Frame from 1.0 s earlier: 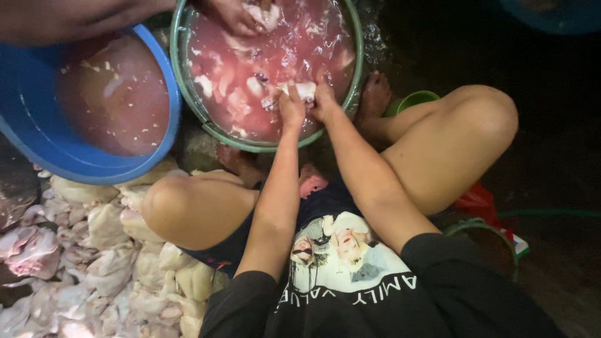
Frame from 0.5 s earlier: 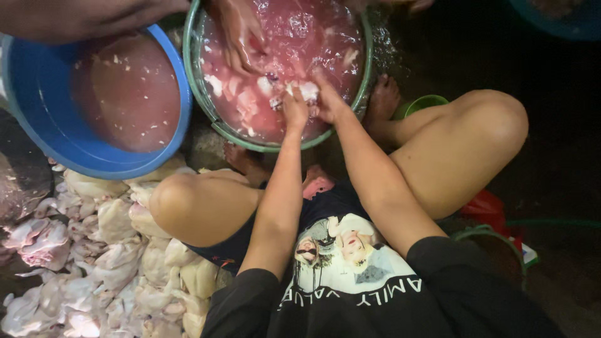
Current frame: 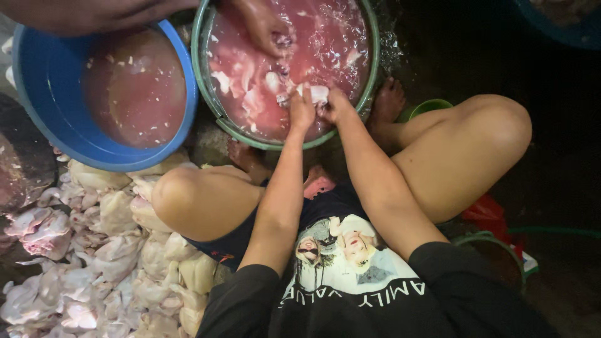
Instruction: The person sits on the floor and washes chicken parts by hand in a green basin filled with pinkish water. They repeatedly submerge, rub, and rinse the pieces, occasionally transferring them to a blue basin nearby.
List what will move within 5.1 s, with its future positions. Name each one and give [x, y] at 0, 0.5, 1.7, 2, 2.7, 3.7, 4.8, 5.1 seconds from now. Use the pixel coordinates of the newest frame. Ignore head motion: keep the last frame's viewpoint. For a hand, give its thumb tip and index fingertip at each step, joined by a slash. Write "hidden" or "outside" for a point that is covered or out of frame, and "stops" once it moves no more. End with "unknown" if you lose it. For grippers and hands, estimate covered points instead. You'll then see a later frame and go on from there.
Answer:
white chicken piece: [317, 94] [317, 95] [314, 79] hidden hidden hidden hidden hidden
pinkish stringy chicken part: hidden hidden [268, 84] [275, 85] [303, 89] [306, 86] [304, 94] [301, 93]
left hand: [307, 67]/[305, 71] [304, 78]/[313, 82] [280, 73]/[272, 79] [296, 86]/[260, 75] [309, 79]/[304, 66] [312, 81]/[313, 71] [300, 74]/[311, 75] [294, 73]/[308, 76]
right hand: [316, 62]/[299, 75] [313, 61]/[303, 62] [325, 30]/[321, 41] outside [300, 69]/[291, 64] [296, 79]/[295, 60] [311, 56]/[299, 49] [291, 78]/[284, 60]

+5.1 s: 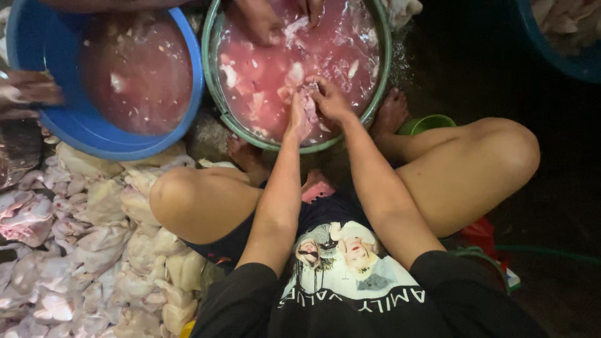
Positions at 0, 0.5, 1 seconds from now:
left hand: [302, 77]/[316, 81] [313, 80]/[324, 82] [299, 86]/[311, 97]
right hand: [300, 81]/[295, 63] [308, 74]/[311, 68] [300, 89]/[297, 79]

